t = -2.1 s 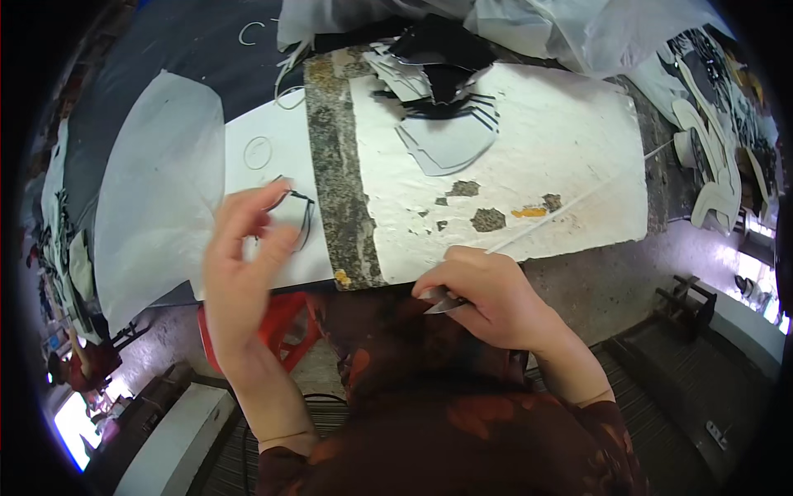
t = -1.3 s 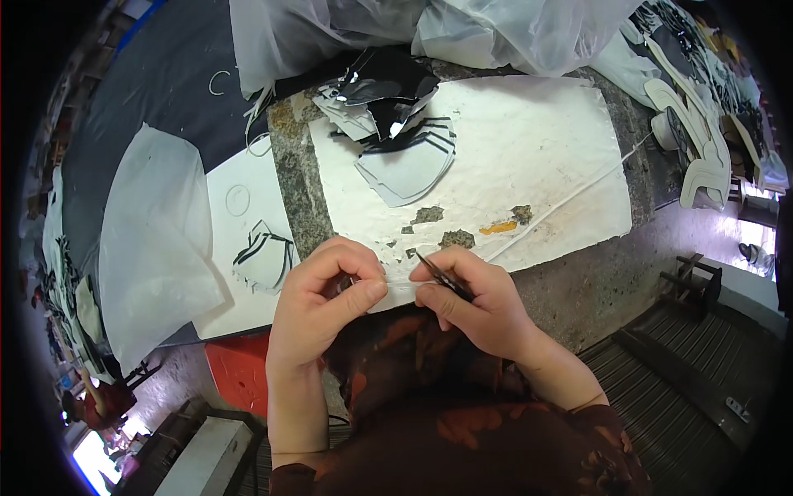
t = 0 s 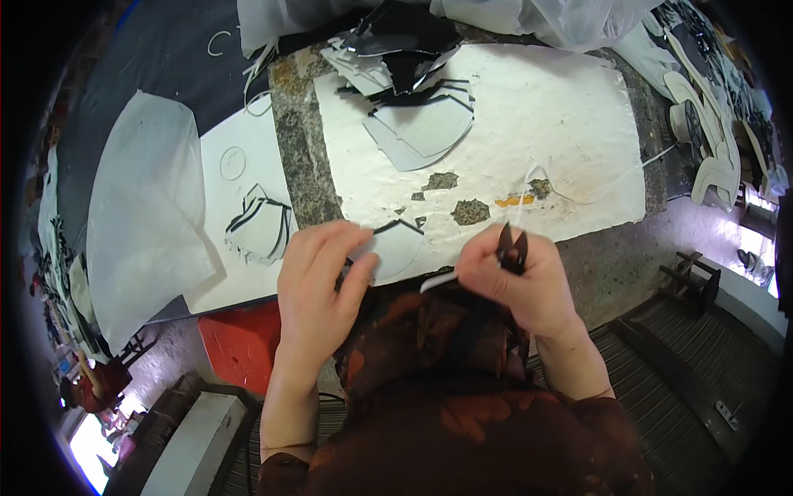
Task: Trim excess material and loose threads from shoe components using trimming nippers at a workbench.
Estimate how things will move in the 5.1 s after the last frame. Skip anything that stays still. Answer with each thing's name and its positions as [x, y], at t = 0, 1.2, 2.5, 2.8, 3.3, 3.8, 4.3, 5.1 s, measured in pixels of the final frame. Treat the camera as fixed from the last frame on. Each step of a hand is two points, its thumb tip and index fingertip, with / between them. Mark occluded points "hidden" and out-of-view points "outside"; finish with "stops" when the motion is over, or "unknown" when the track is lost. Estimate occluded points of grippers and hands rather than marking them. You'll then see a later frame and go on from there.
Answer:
black metal trimming nippers: [512, 250] [399, 244] [415, 235] [415, 236] [419, 245] [419, 243] [430, 242] [440, 240]
thin white tape strip: [540, 171] [543, 196] [555, 199] [555, 199] [552, 197] [554, 198] [557, 195] [561, 188]
grey shoe piece with black edge: [387, 252] [378, 267] [395, 266] [395, 266] [395, 266] [400, 266] [402, 266] [409, 265]
left hand: [364, 255]/[362, 232] [393, 302]/[398, 278] [399, 298]/[380, 256] [400, 295]/[381, 255] [396, 281]/[382, 252] [398, 280]/[392, 254] [396, 282]/[390, 255] [396, 282]/[402, 256]
right hand: [457, 272]/[459, 267] [392, 253]/[400, 248] [412, 237]/[419, 235] [415, 239]/[422, 238] [419, 245]/[425, 246] [420, 245]/[426, 246] [432, 246]/[439, 243] [440, 244]/[449, 241]

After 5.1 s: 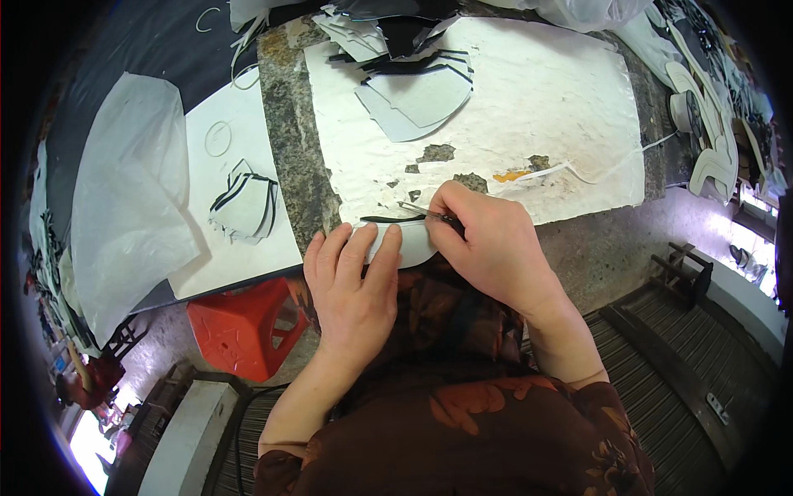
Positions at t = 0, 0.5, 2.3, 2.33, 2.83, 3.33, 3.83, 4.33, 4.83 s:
black metal trimming nippers: [436, 216] [443, 223] [449, 221] [456, 222] [426, 241] [424, 239] [441, 226] [445, 214] [450, 206]
thin white tape strip: [565, 165] [566, 165] [561, 157] [567, 160] [548, 180] [549, 171] [555, 168] [551, 170] [556, 164]
grey shoe piece with black edge: [403, 242] [405, 242] [403, 284] [401, 289] [383, 283] [395, 275] [396, 278] [397, 276] [394, 267]
left hand: [389, 260]/[396, 232] [388, 259]/[397, 232] [403, 273]/[401, 260] [400, 277]/[401, 267] [380, 261]/[388, 244] [398, 258]/[404, 239] [404, 256]/[399, 220] [375, 247]/[371, 206] [349, 251]/[342, 189]
right hand: [436, 220]/[445, 217] [439, 229]/[448, 228] [435, 248]/[426, 230] [440, 244]/[426, 222] [427, 257]/[415, 230] [422, 250]/[420, 232] [419, 245]/[422, 234] [415, 232]/[424, 238] [419, 224]/[427, 232]

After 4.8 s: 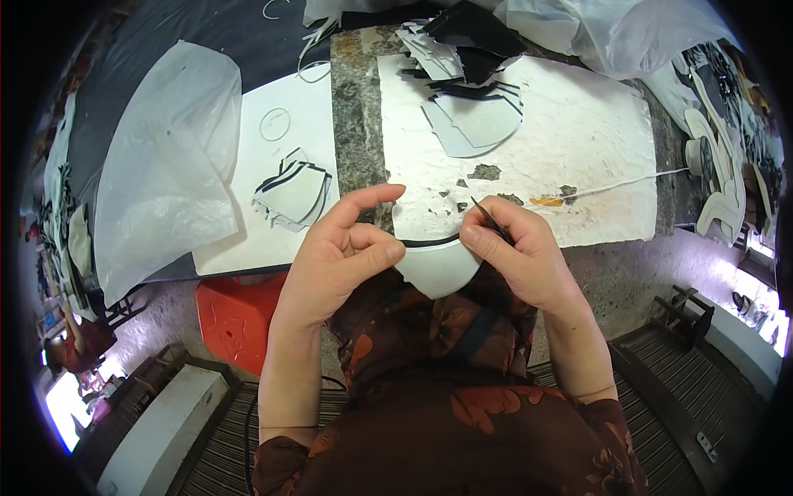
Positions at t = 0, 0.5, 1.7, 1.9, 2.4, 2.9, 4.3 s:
black metal trimming nippers: [491, 219] [484, 233] [475, 258] [500, 237] [524, 96] [493, 208] [492, 259]
thin white tape strip: [582, 193] [587, 196] [547, 184] [560, 170] [630, 168] [630, 168] [571, 191]
grey shoe piece with black edge: [437, 267] [431, 278] [300, 198] stops
grey shoe piece with black edge: [480, 122] [480, 122] [480, 122] [480, 122] [476, 125] [447, 231] [466, 233]
stack of grey shoe pieces: [471, 123] [471, 123] [471, 123] [471, 123] [475, 118] [442, 223] [458, 225]
left hand: [396, 247]/[393, 191] [408, 265]/[422, 223] [428, 224]/[422, 223] [445, 192]/[438, 172] [451, 166]/[440, 95] [421, 269]/[424, 210] [473, 282]/[471, 240]
right hand: [463, 232]/[467, 241] [456, 243]/[461, 244] [447, 267]/[451, 228] [474, 244]/[480, 188] [516, 118]/[507, 95] [488, 229]/[474, 199] [485, 275]/[486, 197]

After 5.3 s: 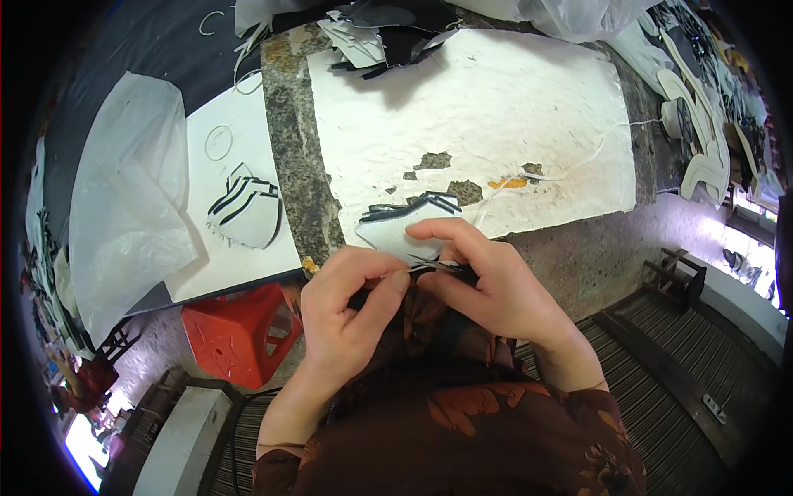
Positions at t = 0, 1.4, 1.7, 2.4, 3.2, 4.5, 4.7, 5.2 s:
black metal trimming nippers: [442, 267] [390, 215] [387, 214] [408, 198] [417, 200] [441, 185] [438, 183] [442, 200]
thin white tape strip: [527, 177] [514, 152] [513, 152] [521, 157] [526, 157] [536, 161] stops
grey shoe piece with black edge: [403, 233] [372, 238] [375, 244] [384, 242] [394, 242] [411, 234] stops
left hand: [398, 277]/[397, 270] [399, 285]/[398, 255] [395, 280]/[395, 250] [397, 278]/[396, 247] [409, 276]/[387, 229] [398, 259]/[410, 224] [401, 259]/[411, 223] [399, 252]/[386, 214]
right hand: [430, 287]/[421, 229] [388, 226]/[395, 217] [387, 224]/[395, 217] [402, 207]/[410, 200] [414, 212]/[417, 203] [443, 194]/[438, 184] [441, 195]/[436, 184] [430, 222]/[424, 199]

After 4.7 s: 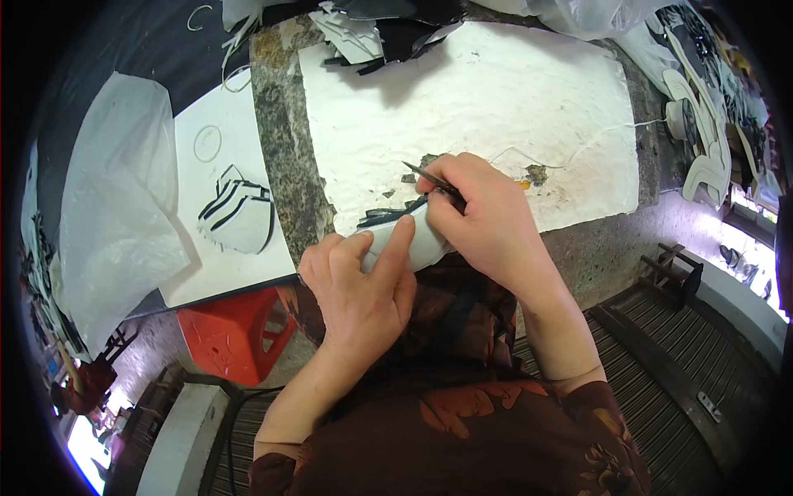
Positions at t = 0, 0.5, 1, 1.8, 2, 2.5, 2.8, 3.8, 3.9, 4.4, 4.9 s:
black metal trimming nippers: [437, 185] [441, 204] [449, 216] [465, 220] [474, 216] [467, 226] [449, 241] [459, 230] [460, 230] [468, 218] [444, 255]
thin white tape strip: [539, 162] [546, 168] [554, 160] [562, 167] [563, 169] [566, 167] [565, 164] [580, 163] [580, 164] [594, 153] [562, 173]
grey shoe piece with black edge: [411, 239] [407, 240] [414, 247] [416, 274] [422, 285] [421, 285] [393, 279] [429, 265] [430, 266] [427, 274] [239, 232]
left hand: [398, 263]/[409, 227] [396, 256]/[383, 219] [398, 245]/[393, 228] [396, 272]/[404, 228] [383, 286]/[398, 223] [418, 276]/[416, 254] [389, 259]/[397, 247] [424, 252]/[428, 229] [428, 252]/[431, 228] [429, 259]/[440, 238] [224, 230]/[204, 187]
right hand: [440, 198]/[435, 185] [429, 226]/[423, 203] [428, 231]/[425, 213] [433, 263]/[431, 240] [435, 263]/[435, 236] [439, 262]/[428, 238] [482, 233]/[459, 219] [457, 247]/[448, 216] [456, 246]/[448, 217] [446, 242]/[451, 224] [441, 262]/[428, 247]

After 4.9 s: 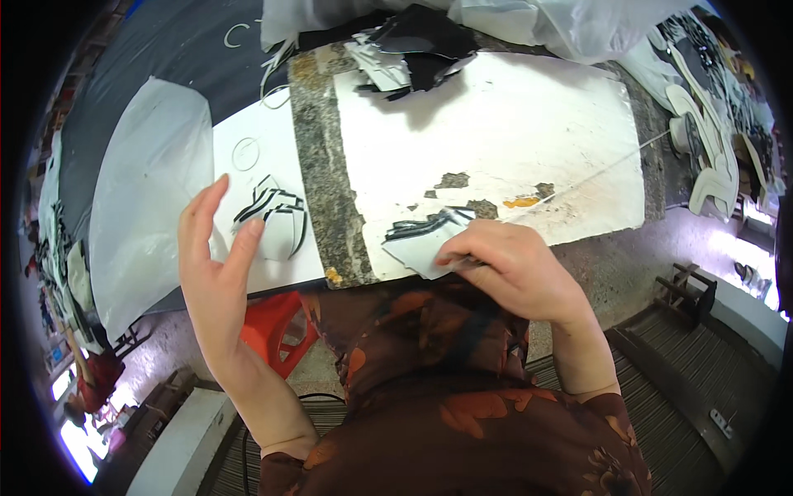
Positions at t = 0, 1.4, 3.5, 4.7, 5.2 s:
black metal trimming nippers: [463, 262] [437, 242] [448, 223] [471, 208] [469, 205]
thin white tape strip: [570, 187] [566, 183] [571, 177] [581, 170] [586, 170]
left hand: [263, 227]/[247, 187] [418, 292]/[424, 266] [424, 270]/[414, 234] [424, 273]/[440, 238] [424, 270]/[441, 235]
right hand: [461, 268]/[450, 254] [426, 252]/[430, 239] [453, 227]/[453, 220] [472, 214]/[478, 209] [471, 215]/[477, 206]

